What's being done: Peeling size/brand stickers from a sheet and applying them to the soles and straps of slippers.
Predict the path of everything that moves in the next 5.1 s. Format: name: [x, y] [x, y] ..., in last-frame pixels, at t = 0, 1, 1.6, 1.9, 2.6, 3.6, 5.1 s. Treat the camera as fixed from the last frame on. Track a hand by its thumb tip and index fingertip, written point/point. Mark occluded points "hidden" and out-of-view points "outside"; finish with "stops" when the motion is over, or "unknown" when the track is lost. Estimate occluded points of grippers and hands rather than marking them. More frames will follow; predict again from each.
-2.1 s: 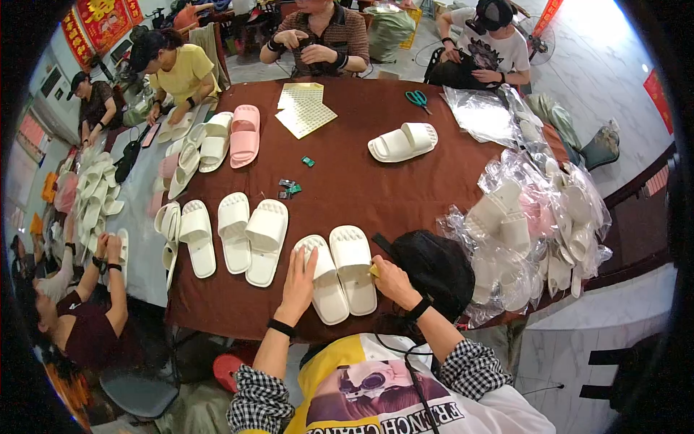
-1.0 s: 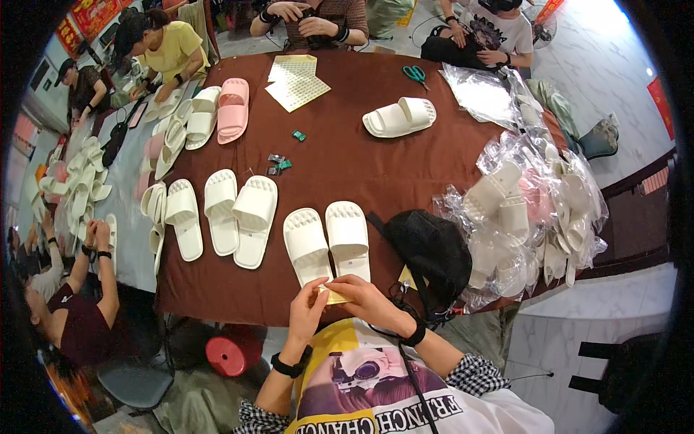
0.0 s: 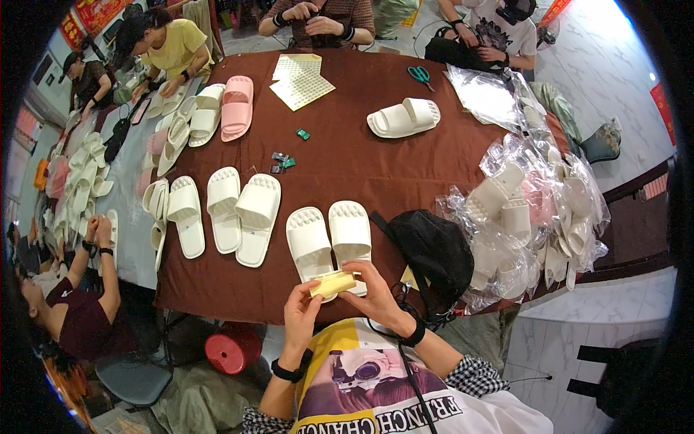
yellow sticker sheet: [333, 284] [331, 287] [329, 271] [325, 285] [321, 293] stops
left hand: [322, 298]/[319, 281] [315, 295]/[312, 274] [331, 286]/[295, 256] [319, 291]/[302, 252] [314, 288]/[297, 255] [324, 302]/[322, 282] [313, 301]/[316, 294]
right hand: [346, 291]/[346, 272] [357, 294]/[345, 290] [342, 287]/[345, 271] [343, 287]/[345, 271] [344, 282]/[336, 273] [341, 293]/[334, 269] [341, 295]/[341, 285]

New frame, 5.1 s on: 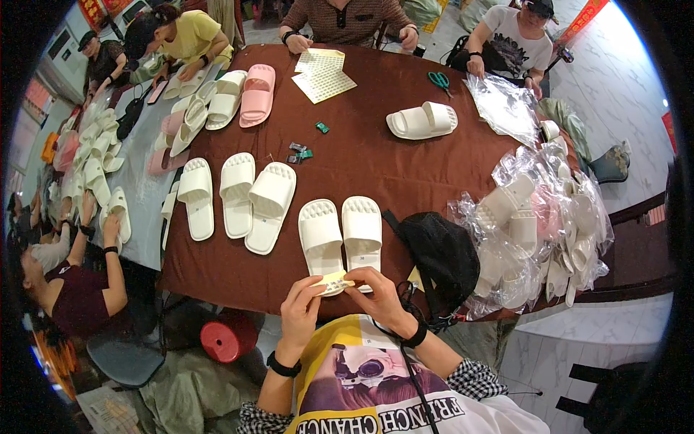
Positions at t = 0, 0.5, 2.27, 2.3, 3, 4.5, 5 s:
yellow sticker sheet: [333, 284] [332, 287] [329, 304] [329, 303] [325, 302] [336, 294] [371, 263]
left hand: [320, 293]/[324, 287] [319, 298]/[323, 290] [316, 308]/[317, 301] [316, 308]/[317, 301] [312, 306]/[314, 300] [324, 303]/[327, 296] [328, 290]/[324, 271]
right hand: [349, 289]/[350, 279] [348, 293]/[349, 286] [342, 278]/[330, 265] [342, 277]/[330, 264] [339, 280]/[328, 260] [342, 312]/[324, 271] [369, 272]/[364, 256]

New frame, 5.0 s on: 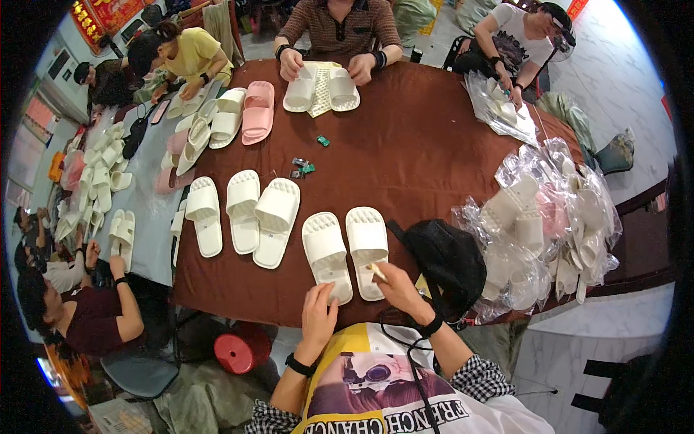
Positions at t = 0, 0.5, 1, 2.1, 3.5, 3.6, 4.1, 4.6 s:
yellow sticker sheet: [377, 272] [377, 283] [387, 270] [390, 280] [374, 256] [377, 249] [394, 248] [457, 244]
white slipper: [326, 255] [326, 255] [326, 255] [326, 255] [311, 239] [310, 241] [315, 252] [332, 268]
white slipper: [368, 250] [368, 250] [368, 250] [368, 250] [346, 256] [345, 257] [371, 273] [416, 257]
left hand: [336, 301]/[331, 282] [341, 297]/[330, 272] [342, 302]/[331, 276] [344, 301]/[330, 276] [317, 280]/[306, 260] [317, 281]/[305, 261] [333, 291]/[322, 270] [350, 291]/[347, 274]
right hand: [376, 281]/[370, 266] [383, 292]/[375, 269] [383, 284]/[376, 262] [397, 282]/[367, 264] [369, 269]/[370, 245] [371, 259]/[373, 241] [391, 264]/[395, 255] [446, 254]/[450, 249]

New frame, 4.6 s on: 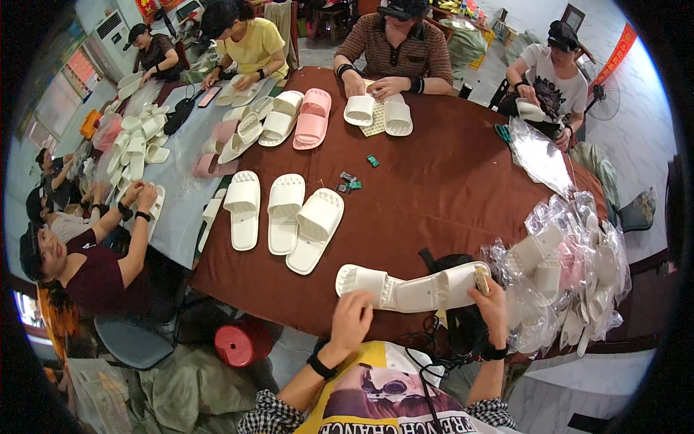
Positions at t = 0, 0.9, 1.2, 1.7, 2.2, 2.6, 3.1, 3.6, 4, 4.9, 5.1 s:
yellow sticker sheet: [481, 282] [419, 285] [419, 286] [422, 272] [386, 289] [369, 305] [360, 303] stops
white slipper: [367, 285] [365, 288] [359, 294] [299, 227] [253, 200] stops
white slipper: [442, 289] [405, 288] [400, 292] [321, 204] [259, 174] stops
left hand: [374, 311]/[374, 293] [353, 307]/[337, 275] [348, 301]/[329, 277] [271, 252]/[266, 241] [320, 269]/[323, 257] [362, 307]/[363, 295] [345, 296]/[342, 297] [345, 297]/[344, 297] [341, 296]/[347, 289] [353, 297]/[352, 296] [357, 302]/[356, 299]
right hand: [470, 290]/[474, 286] [409, 291]/[414, 284] [407, 293]/[406, 288] [410, 277]/[411, 266] [380, 305]/[375, 292] [365, 321]/[358, 308] [372, 297]/[370, 288] [369, 303]/[368, 295] [374, 298]/[375, 292] [375, 300]/[379, 291] [370, 299]/[374, 287]

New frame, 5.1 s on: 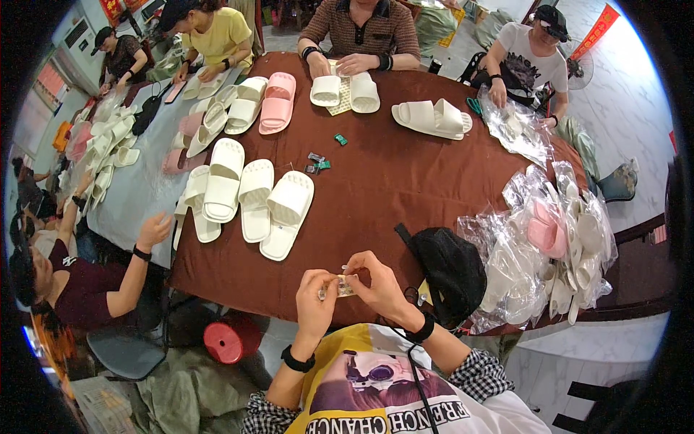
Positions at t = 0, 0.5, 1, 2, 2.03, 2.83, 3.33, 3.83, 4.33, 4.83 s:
yellow sticker sheet: [338, 286] [336, 285] [339, 284] [343, 283] [343, 282] [349, 242] [352, 246] [353, 241] [291, 226] [245, 255]
white slipper: hidden hidden hidden [502, 153] [502, 153] [484, 166] [485, 169] [465, 163] [364, 230] [385, 228]
white slipper: hidden hidden hidden [474, 141] [474, 141] [474, 141] [474, 141] [423, 166] [314, 310] [351, 261]
white slipper: [286, 214] [286, 214] [286, 214] [286, 214] [286, 214] [286, 214] [286, 214] [286, 214] [261, 201] [251, 199]
left hand: [336, 282]/[334, 279] [336, 284]/[328, 268] [332, 282]/[332, 270] [340, 277]/[337, 264] [341, 275]/[339, 263] [338, 235]/[336, 222] [341, 239]/[339, 227] [342, 234]/[344, 221] [276, 226]/[274, 212] [232, 260]/[236, 251]
right hand: [349, 278]/[352, 265] [353, 274]/[358, 262] [347, 277]/[353, 266] [349, 277]/[357, 254] [352, 275]/[359, 252] [475, 180]/[488, 177] [480, 173]/[503, 175] [491, 166]/[506, 143] [475, 254]/[460, 196] [431, 233]/[435, 221]

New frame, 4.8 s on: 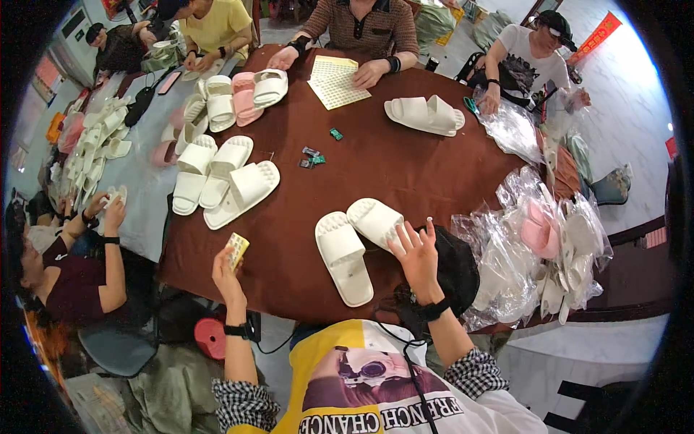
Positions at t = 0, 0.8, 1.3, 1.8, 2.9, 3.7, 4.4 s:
yellow sticker sheet: [236, 250] [306, 218] [283, 235] [283, 235] hidden hidden [286, 236]
white slipper: [378, 224] [369, 241] [357, 257] stops
white slipper: [344, 257] [336, 260] [321, 271] [321, 272] hidden hidden [322, 271]
left hand: [223, 255]/[227, 245] [321, 262]/[304, 221] [311, 275]/[283, 239] [311, 275]/[283, 239] unknown
right hand: [424, 230]/[428, 218] [385, 244]/[395, 205] [371, 275]/[372, 271] [371, 273]/[373, 272] [368, 271]/[371, 266] stops

